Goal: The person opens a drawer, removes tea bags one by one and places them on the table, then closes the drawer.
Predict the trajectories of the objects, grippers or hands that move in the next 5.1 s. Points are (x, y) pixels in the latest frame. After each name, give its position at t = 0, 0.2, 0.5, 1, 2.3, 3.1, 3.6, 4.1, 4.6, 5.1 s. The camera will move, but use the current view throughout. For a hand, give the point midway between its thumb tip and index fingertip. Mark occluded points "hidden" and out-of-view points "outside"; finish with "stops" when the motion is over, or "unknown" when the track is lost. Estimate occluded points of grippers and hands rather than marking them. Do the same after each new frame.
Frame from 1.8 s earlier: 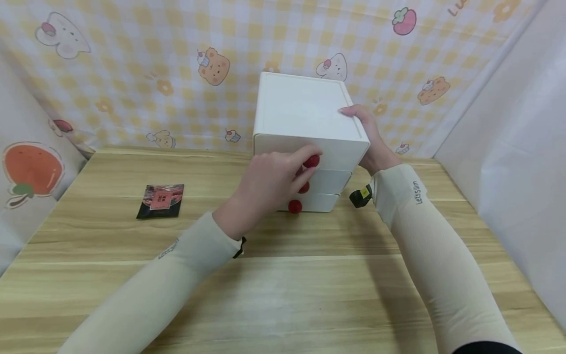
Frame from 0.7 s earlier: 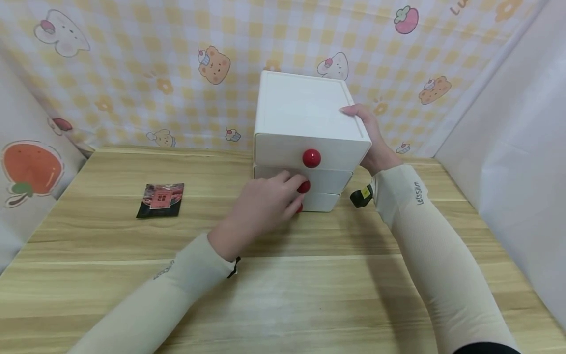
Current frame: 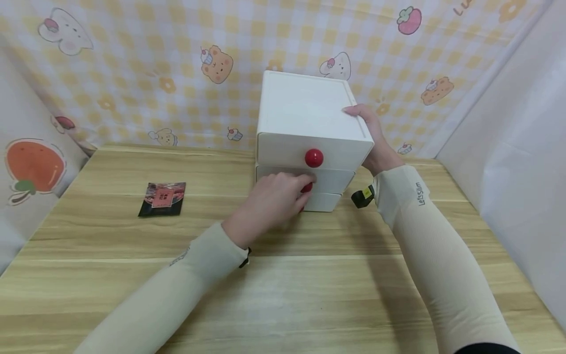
white drawer with red knob: (311, 182) (312, 182) (312, 181) (310, 185) (308, 201) (308, 209) (308, 214) stops
left hand: (308, 190) (309, 191) (310, 190) (308, 198) (311, 225) (311, 249) (306, 263) (311, 271) (309, 265) (316, 257)

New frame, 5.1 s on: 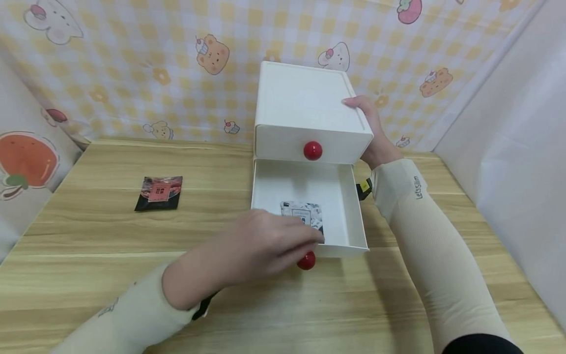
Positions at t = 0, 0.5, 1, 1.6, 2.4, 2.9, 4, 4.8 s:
white and black tea bag: (302, 217) (302, 217) (302, 217) (307, 220) (309, 207) (313, 210) (304, 210) (255, 209)
left hand: (315, 251) (302, 227) (301, 239) (299, 239) (299, 227) (303, 220) (292, 215) (244, 213)

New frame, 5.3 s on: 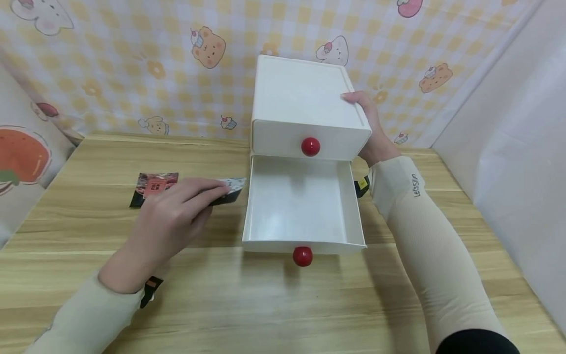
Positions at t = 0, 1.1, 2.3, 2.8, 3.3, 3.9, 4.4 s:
white and black tea bag: (225, 191) (201, 198) (197, 191) stops
left hand: (213, 193) (194, 203) (195, 205) (203, 207) (232, 254) (264, 279) (292, 269)

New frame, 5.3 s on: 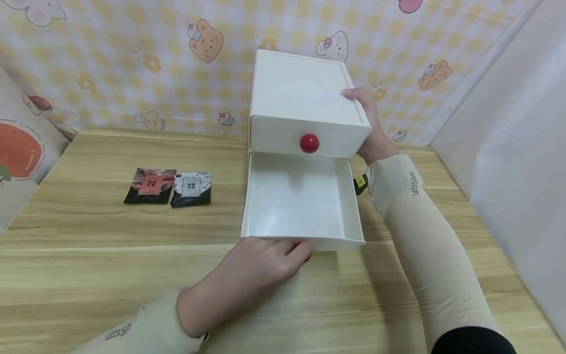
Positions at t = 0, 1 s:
left hand: (299, 251) (305, 218)

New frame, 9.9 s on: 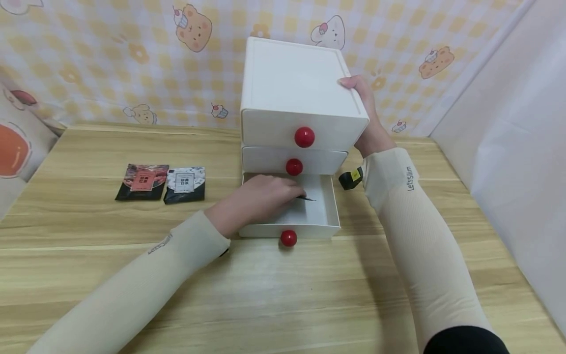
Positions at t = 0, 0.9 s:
brown and black tea bag: (301, 197) (268, 204)
left hand: (294, 201) (266, 205)

